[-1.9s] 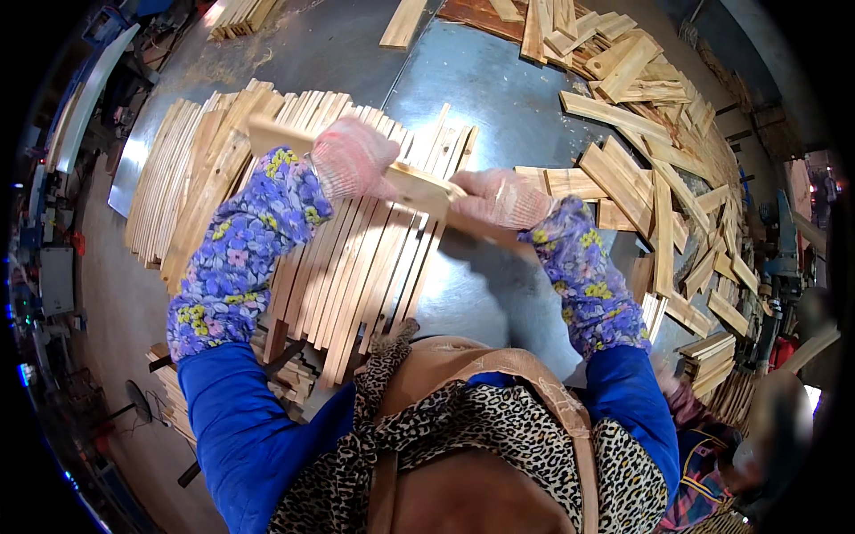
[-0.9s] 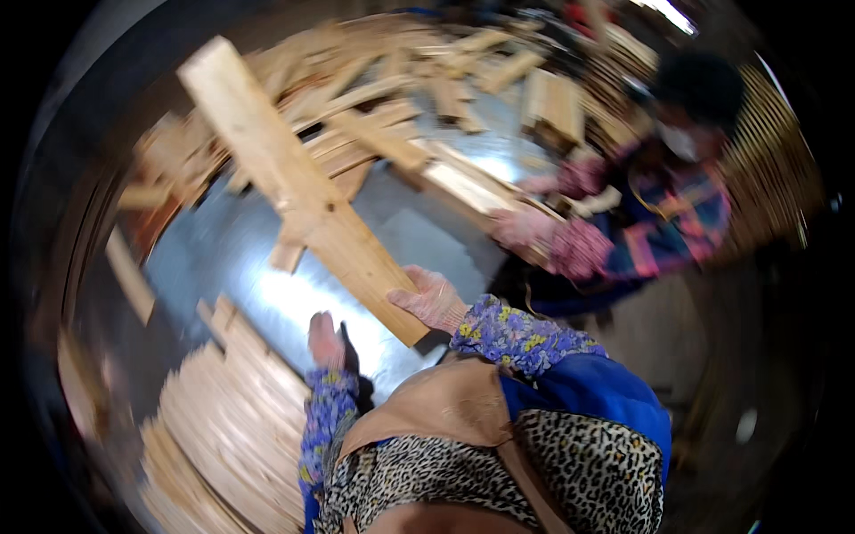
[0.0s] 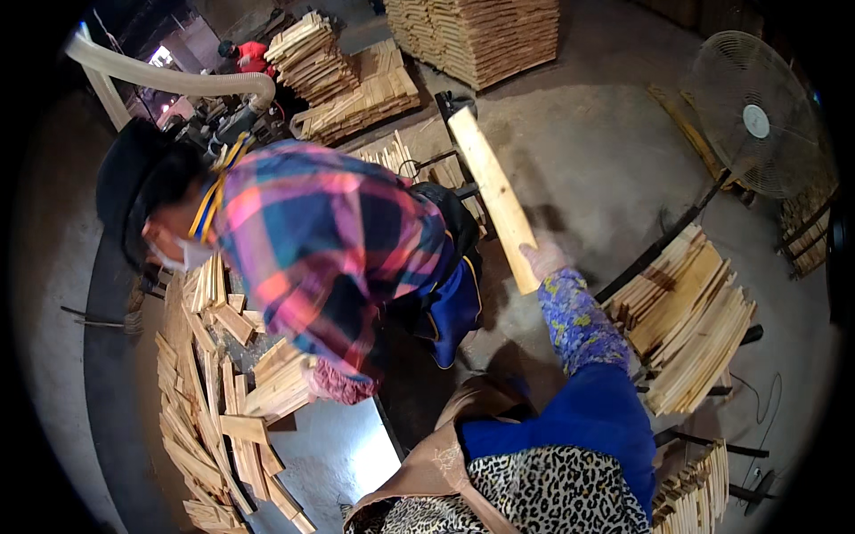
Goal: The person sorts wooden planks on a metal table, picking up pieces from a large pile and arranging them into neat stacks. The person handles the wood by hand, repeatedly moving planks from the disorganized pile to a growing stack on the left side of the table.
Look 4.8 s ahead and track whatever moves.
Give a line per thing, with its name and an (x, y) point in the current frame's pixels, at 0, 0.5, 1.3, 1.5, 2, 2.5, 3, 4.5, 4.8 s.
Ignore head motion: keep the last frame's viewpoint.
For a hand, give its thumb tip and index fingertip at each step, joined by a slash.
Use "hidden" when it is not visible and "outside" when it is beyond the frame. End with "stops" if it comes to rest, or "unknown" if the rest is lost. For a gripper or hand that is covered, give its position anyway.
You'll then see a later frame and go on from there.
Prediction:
wide knotty wooden plank: (496, 195) (440, 183) hidden hidden hidden hidden hidden hidden hidden
light wooden plank: (243, 429) (243, 429) (245, 458) (273, 491) outside outside outside hidden hidden
knotty wooden plank: (252, 450) (252, 450) (252, 450) (252, 450) (257, 455) (290, 517) outside outside outside
long pale wooden plank: (221, 493) (221, 493) (221, 493) (221, 493) (221, 493) (221, 493) (243, 488) (307, 525) (316, 525)
light wooden plank: hidden hidden (229, 457) (229, 457) (229, 457) (229, 457) (229, 457) (286, 501) (311, 522)
left hand: (375, 454)/(369, 457) (407, 495)/(416, 500) (395, 512)/(396, 507) (327, 518)/(335, 508) outside (317, 513)/(323, 517) outside (333, 523)/(336, 500) (328, 523)/(339, 496)
right hand: (515, 245)/(527, 242) (484, 231)/(497, 222) (266, 446)/(276, 440) (333, 501)/(338, 500) (264, 446)/(251, 453) (270, 511)/(275, 506) (267, 494)/(275, 491) (331, 478)/(313, 471) (299, 399)/(276, 387)

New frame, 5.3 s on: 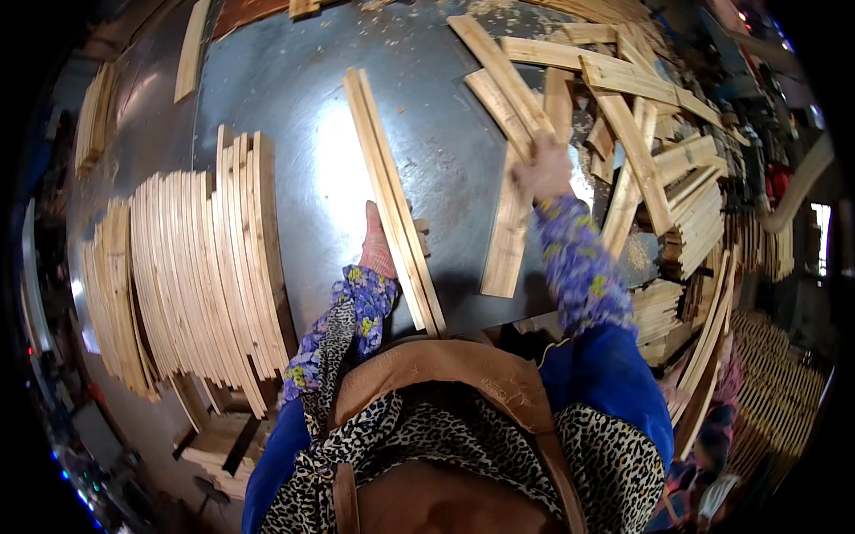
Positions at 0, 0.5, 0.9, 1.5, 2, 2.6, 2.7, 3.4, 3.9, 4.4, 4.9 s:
long pale wooden plank: (383, 207) (397, 196) (386, 203) (324, 230) (325, 237) (284, 256) (271, 258) hidden hidden hidden hidden
light wooden plank: (391, 203) (404, 194) (393, 202) (326, 231) (321, 242) (277, 264) (264, 265) hidden hidden hidden hidden
long wooden plank: (402, 203) (416, 193) (404, 200) (341, 225) (341, 227) (303, 244) (289, 248) hidden hidden hidden hidden
tan wooden plank: (508, 83) (435, 173) (405, 202) (306, 242) (257, 281) (93, 317) (92, 301) (126, 298) (126, 298) hidden hidden
knotty light wooden plank: (505, 117) (505, 117) (497, 132) (429, 134) (360, 214) (325, 229) (311, 235) (298, 239) hidden hidden hidden
wide tan wooden plank: hidden hidden hidden hidden hidden hidden hidden (437, 70) (448, 139) (111, 309) (132, 299)
left hand: (365, 197)/(412, 205) (376, 191)/(424, 195) (363, 207)/(410, 208) (353, 256)/(318, 233) (329, 274)/(328, 269) (111, 346)/(107, 336) (108, 349)/(108, 346) (229, 243)/(207, 228) (394, 167)/(359, 146) (138, 344)/(126, 349) (167, 308)/(139, 306)
right hand: (518, 170)/(537, 146) (465, 258)/(462, 233) (549, 184)/(554, 144) (451, 191)/(465, 162) (345, 237)/(358, 209) (308, 281)/(326, 231) (302, 284)/(319, 239) (503, 127)/(513, 89) (558, 132)/(579, 89) (495, 151)/(506, 125) (399, 257)/(397, 216)

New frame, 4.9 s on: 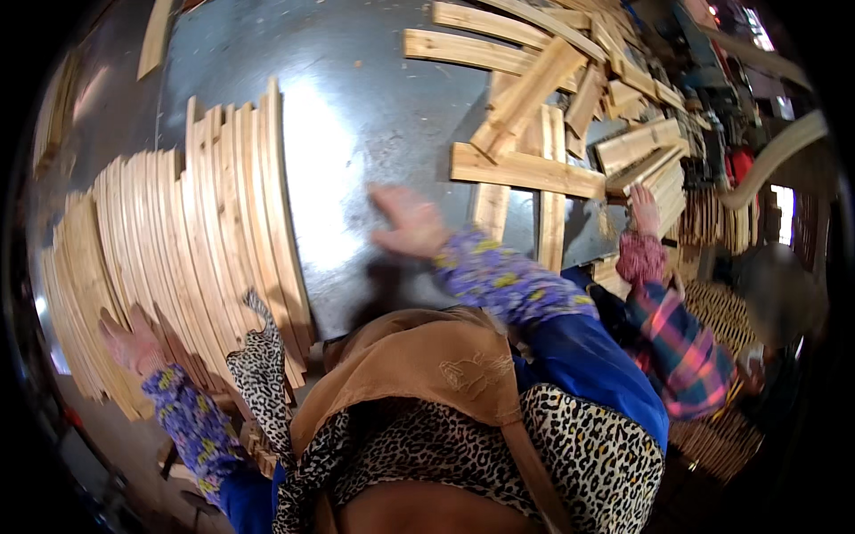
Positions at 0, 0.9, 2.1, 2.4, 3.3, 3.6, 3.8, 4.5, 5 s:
light wooden plank: (528, 171) (312, 170) (357, 180) (301, 179) (294, 159) hidden hidden hidden hidden
tan wooden plank: (525, 96) (498, 82) (370, 175) (307, 174) (301, 159) hidden hidden hidden hidden
light wooden plank: (474, 52) (474, 52) (466, 152) (315, 169) (304, 163) stops
wide knotty wooden plank: hidden hidden (497, 47) (497, 47) (433, 85) (381, 69) (373, 95) (379, 85) (386, 99)
knotty wooden plank: hidden hidden (493, 56) (493, 56) (488, 40) (447, 43) (409, 70) (403, 77) (404, 98)
long pale wooden plank: hidden hidden (517, 28) (517, 28) (517, 28) (517, 28) (503, 19) (408, 82) (412, 101)
yellowish wooden plank: hidden hidden hidden hidden (626, 6) (626, 6) (626, 6) (626, 6) (564, 57)
left hand: (131, 310)/(101, 312) (327, 259)/(295, 241) (342, 215)/(362, 224) (359, 249)/(349, 237) (419, 144)/(424, 145) (379, 137)/(402, 141) (379, 133)/(399, 139) (361, 137)/(383, 134) (358, 146)/(390, 145)
right hand: (380, 229)/(376, 188) (513, 83)/(537, 104) (433, 212)/(462, 180) (344, 259)/(335, 237) (502, 72)/(496, 50) (428, 78)/(426, 82) (455, 52)/(454, 27) (455, 59)/(448, 70) (466, 98)/(464, 95)

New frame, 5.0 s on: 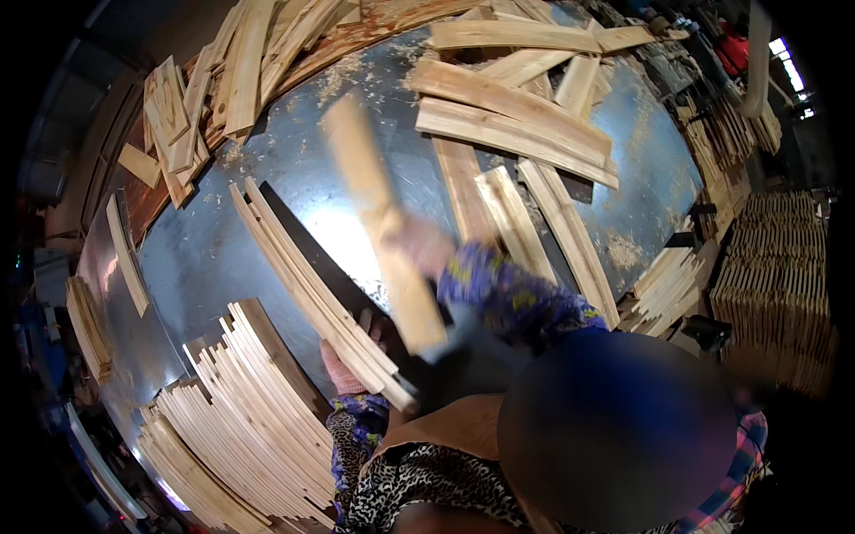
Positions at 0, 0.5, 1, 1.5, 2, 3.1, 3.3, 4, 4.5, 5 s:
wide knotty wooden plank: (310, 296) (298, 344) (319, 399) (308, 400) hidden hidden hidden hidden hidden hidden
knotty wooden plank: (319, 294) (303, 342) (325, 397) (314, 395) hidden hidden hidden hidden hidden hidden
long pale wooden plank: (329, 290) (309, 338) (331, 392) (320, 390) hidden hidden hidden hidden hidden hidden
yellowish wooden plank: (382, 224) (315, 357) (339, 403) (327, 384) hidden hidden hidden hidden hidden hidden
long pale wooden plank: (518, 139) (501, 156) (353, 364) (332, 376) (332, 376) (332, 376) (332, 376) (332, 376) (332, 376) hidden
knotty pale wooden plank: (572, 240) (572, 240) (572, 240) (559, 275) (454, 277) (399, 297) (389, 297) (390, 283) (362, 342) (350, 397)
reddish wooden plank: (514, 101) (514, 101) (514, 101) (514, 101) (444, 230) (411, 300) (396, 298) (401, 279) (372, 345) (357, 400)
tan wooden plank: hidden hidden (436, 159) (436, 159) (436, 159) (436, 159) (358, 165) (399, 251) (380, 337) (363, 392)
wide wooden plank: hidden hidden hidden hidden hidden (541, 313) (541, 313) (472, 284) (456, 381) (371, 387)
left hand: (317, 340)/(349, 313) (359, 397)/(324, 389) (390, 434)/(345, 429) (407, 430)/(376, 415) (478, 320)/(470, 306) (405, 327)/(442, 299) (397, 326)/(434, 302) (391, 306)/(419, 266) (411, 361)/(370, 354) (421, 406)/(378, 405)
right hand: (385, 235)/(388, 222) (516, 159)/(501, 131) (299, 367)/(296, 338) (557, 314)/(572, 277) (447, 261)/(448, 224) (423, 263)/(414, 241) (441, 158)/(430, 122) (449, 271)/(442, 273) (534, 378)/(503, 367) (383, 391)/(391, 357)

